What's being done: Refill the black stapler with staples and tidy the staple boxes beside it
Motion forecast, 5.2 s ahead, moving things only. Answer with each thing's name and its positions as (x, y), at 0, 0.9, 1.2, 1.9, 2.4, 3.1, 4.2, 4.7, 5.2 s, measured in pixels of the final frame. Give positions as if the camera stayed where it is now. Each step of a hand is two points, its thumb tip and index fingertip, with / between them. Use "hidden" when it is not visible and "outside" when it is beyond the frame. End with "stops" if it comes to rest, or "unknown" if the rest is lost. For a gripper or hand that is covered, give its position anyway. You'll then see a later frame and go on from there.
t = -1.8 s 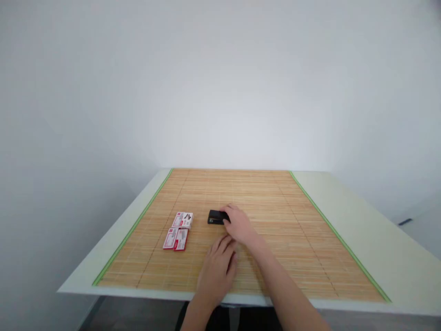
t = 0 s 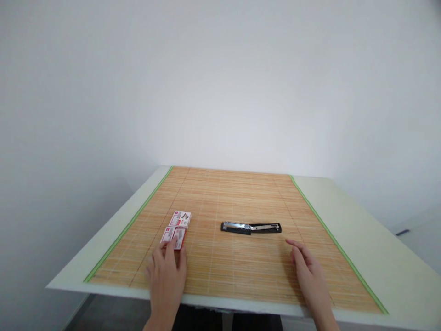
red and white staple box with staple picture: (178, 238) (239, 255) (239, 256) (241, 256) (231, 255) (234, 257) (241, 258) (237, 257) (235, 257)
left hand: (181, 249)/(178, 239) (232, 263)/(239, 240) (232, 266)/(235, 244) (229, 263)/(231, 251) stops

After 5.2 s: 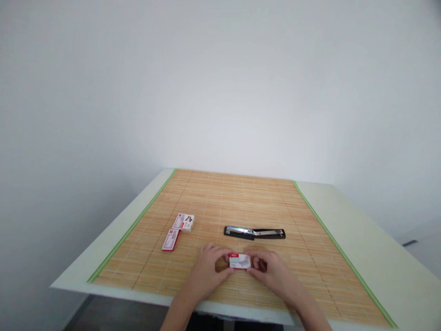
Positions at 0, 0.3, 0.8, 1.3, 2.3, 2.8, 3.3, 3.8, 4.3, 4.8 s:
black stapler: (254, 233) (254, 233) (254, 233) (257, 247) (255, 247) (251, 247) (234, 246) (251, 245) (256, 246) (251, 250)
silver strip of staples: (243, 259) (243, 258) (241, 259) (240, 245) hidden hidden hidden hidden hidden hidden
left hand: (232, 271)/(236, 255) (233, 270)/(234, 255) (233, 240)/(232, 229) (234, 256)/(234, 245) (235, 256)/(234, 245) (235, 256)/(234, 244) (232, 254)/(232, 247) (233, 245)/(234, 236) (238, 271)/(246, 252) (241, 278)/(239, 250)
right hand: (250, 270)/(245, 262) (243, 264)/(240, 255) (236, 261)/(235, 260) (241, 246)/(239, 247) (278, 247)/(275, 237) (274, 239)/(269, 228) (233, 249)/(224, 242) (253, 247)/(252, 247) (256, 247)/(258, 247) (253, 252)/(249, 252)

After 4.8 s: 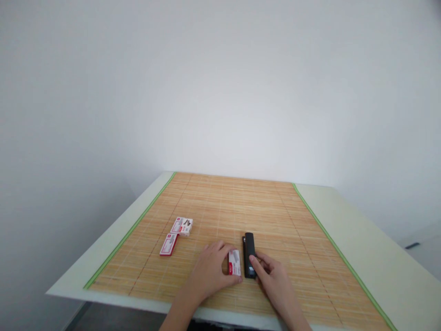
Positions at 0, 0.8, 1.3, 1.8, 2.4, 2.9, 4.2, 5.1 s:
red and white staple box: (177, 225) (176, 228) (179, 220) (234, 262) (237, 263) (237, 263) hidden hidden
red and white staple box: (169, 244) (169, 244) (169, 244) (169, 244) (169, 244) (169, 245) (236, 263) (236, 263)
small white box with black picture: (186, 226) (186, 226) (186, 226) (186, 226) (186, 226) (186, 226) (194, 226) (237, 241)
left hand: (239, 284)/(238, 254) (187, 230)/(188, 224) (188, 224)/(186, 214) (244, 284)/(236, 249) (241, 287)/(233, 245) (167, 259)/(172, 233) (193, 220)/(189, 220) (234, 235)/(234, 234)
right hand: (252, 257)/(248, 256) (259, 256)/(253, 251) (257, 257)/(251, 251) (252, 260)/(249, 254) (252, 261)/(248, 257) (253, 262)/(249, 255) (254, 268)/(258, 248) (244, 281)/(248, 253)

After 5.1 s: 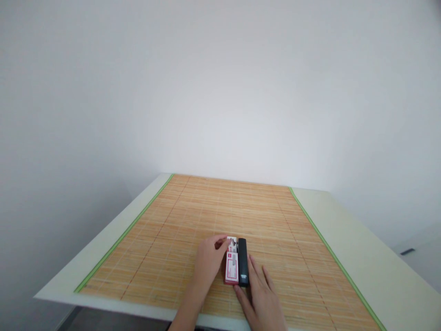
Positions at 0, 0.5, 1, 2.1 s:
black stapler: (243, 261) (243, 262) (296, 258) (305, 259)
red and white staple box: (232, 268) (234, 267) (287, 260) (296, 264)
small white box with black picture: (232, 245) (233, 245) (279, 243) (287, 243)
left hand: (230, 239)/(230, 237) (234, 258)/(227, 246) (297, 258)/(282, 241) (244, 264)/(247, 249)
right hand: (239, 286)/(244, 257) (241, 285)/(244, 257) (299, 282)/(296, 257) (308, 283)/(308, 258)

